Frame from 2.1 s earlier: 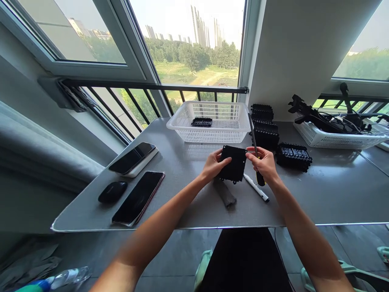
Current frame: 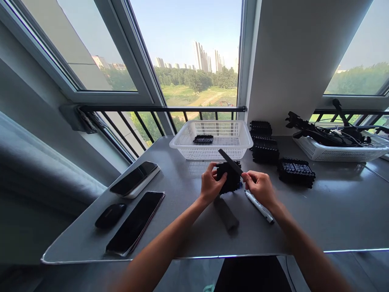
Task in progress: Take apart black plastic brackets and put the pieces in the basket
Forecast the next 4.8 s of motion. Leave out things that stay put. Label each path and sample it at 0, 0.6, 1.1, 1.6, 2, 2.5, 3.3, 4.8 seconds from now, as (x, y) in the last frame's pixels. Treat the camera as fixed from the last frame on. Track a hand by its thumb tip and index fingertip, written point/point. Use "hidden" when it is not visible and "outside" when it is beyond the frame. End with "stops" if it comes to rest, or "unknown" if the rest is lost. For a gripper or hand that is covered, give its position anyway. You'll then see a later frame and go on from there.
black rectangular plastic bracket: (229, 178) (229, 176) (227, 175) (223, 170) (233, 175) stops
flat metal file with black and yellow handle: (242, 174) (243, 174) (243, 173) (249, 174) (255, 171) (256, 167) (250, 174) (250, 175)
left hand: (228, 173)/(221, 167) (228, 173)/(220, 168) (227, 172)/(219, 166) (222, 168)/(211, 161) (228, 172)/(222, 165) (229, 172)/(220, 168) stops
right hand: (244, 173)/(247, 186) (246, 173)/(246, 183) (244, 173)/(244, 184) (239, 181)/(241, 177) (245, 173)/(246, 172) (257, 166)/(260, 178) (248, 170)/(258, 180) (249, 169)/(258, 179)

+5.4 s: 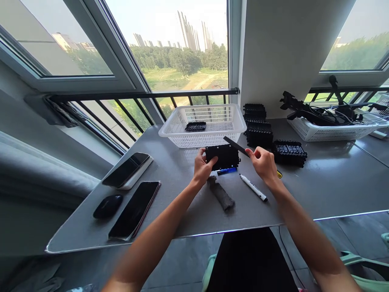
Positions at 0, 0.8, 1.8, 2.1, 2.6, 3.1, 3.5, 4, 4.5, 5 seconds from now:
black rectangular plastic bracket: (222, 157) (226, 161) (228, 161) (227, 165) (224, 155) (228, 159) (222, 158) stops
flat metal file with black and yellow handle: (249, 155) (239, 163) (252, 152) (250, 154) (248, 157) (250, 154) (247, 156) (240, 159) stops
left hand: (220, 158)/(212, 153) (223, 160)/(215, 155) (224, 160)/(217, 153) (225, 160)/(218, 149) (215, 152)/(214, 152) (229, 164)/(225, 151) (224, 159)/(215, 150) (225, 163)/(216, 149) stops
right hand: (245, 151)/(255, 161) (236, 157)/(246, 166) (241, 154)/(244, 156) (238, 158)/(242, 160) (237, 161)/(238, 157) (241, 154)/(240, 156) (244, 151)/(244, 165) (238, 157)/(244, 173) stops

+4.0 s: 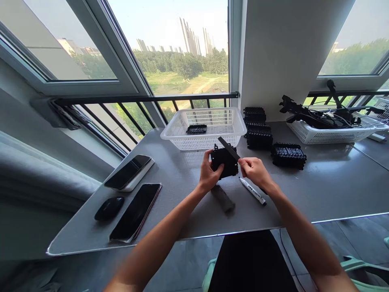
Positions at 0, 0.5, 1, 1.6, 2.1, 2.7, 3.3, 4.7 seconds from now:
flat metal file with black and yellow handle: (241, 161) (242, 160) (243, 160) (247, 158) (244, 161) (240, 165) (251, 155) (249, 163)
left hand: (225, 165)/(216, 152) (223, 164)/(214, 151) (222, 164)/(213, 151) (222, 162)/(212, 151) (228, 162)/(219, 156) (217, 152)/(223, 159) (222, 157)/(222, 153) (219, 157)/(216, 153)
right hand: (239, 160)/(244, 175) (239, 160)/(244, 175) (240, 160)/(245, 174) (244, 155)/(243, 167) (235, 167)/(234, 163) (241, 165)/(234, 160) (243, 157)/(244, 148) (241, 159)/(247, 170)

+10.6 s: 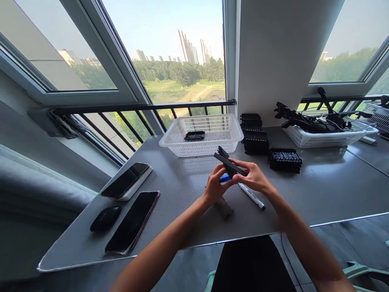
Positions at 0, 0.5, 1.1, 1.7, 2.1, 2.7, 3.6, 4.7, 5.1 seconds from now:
black rectangular plastic bracket: (227, 163) (227, 175) (219, 170) (218, 171) (216, 170) (212, 168) (212, 168) (227, 178) (217, 170)
left hand: (238, 180)/(234, 173) (230, 177)/(213, 157) (220, 170)/(210, 164) (220, 171)/(208, 167) (216, 170)/(203, 166) (214, 168)/(201, 164) (214, 167)/(200, 164) (230, 177)/(222, 178) (217, 172)/(205, 171)
right hand: (232, 177)/(228, 160) (231, 187)/(224, 173) (232, 173)/(232, 180) (230, 173)/(230, 178) (234, 172)/(234, 176) (235, 171)/(236, 174) (236, 170)/(239, 174) (225, 178)/(232, 175) (233, 171)/(235, 169)

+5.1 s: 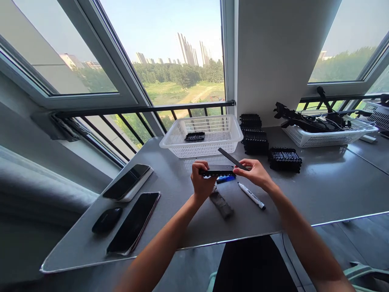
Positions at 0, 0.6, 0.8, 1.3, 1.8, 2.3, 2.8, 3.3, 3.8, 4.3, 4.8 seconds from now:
black rectangular plastic bracket: (217, 170) (225, 160) (226, 160) (219, 164) (220, 165) (220, 165) (219, 164) (219, 164) (210, 158) (206, 156) (215, 161)
flat metal file with black and yellow handle: (243, 167) (253, 168) (252, 165) (248, 164) (248, 170) (249, 169) (249, 169) (248, 169) (250, 164) (251, 175) (251, 175)
right hand: (233, 171)/(235, 170) (240, 165)/(238, 156) (238, 165)/(241, 153) (239, 164)/(240, 160) (237, 166)/(248, 174) (237, 166)/(248, 175) (238, 167)/(247, 175) (238, 166)/(248, 175) (243, 159)/(248, 169) (242, 172)/(242, 170) (240, 167)/(239, 164)

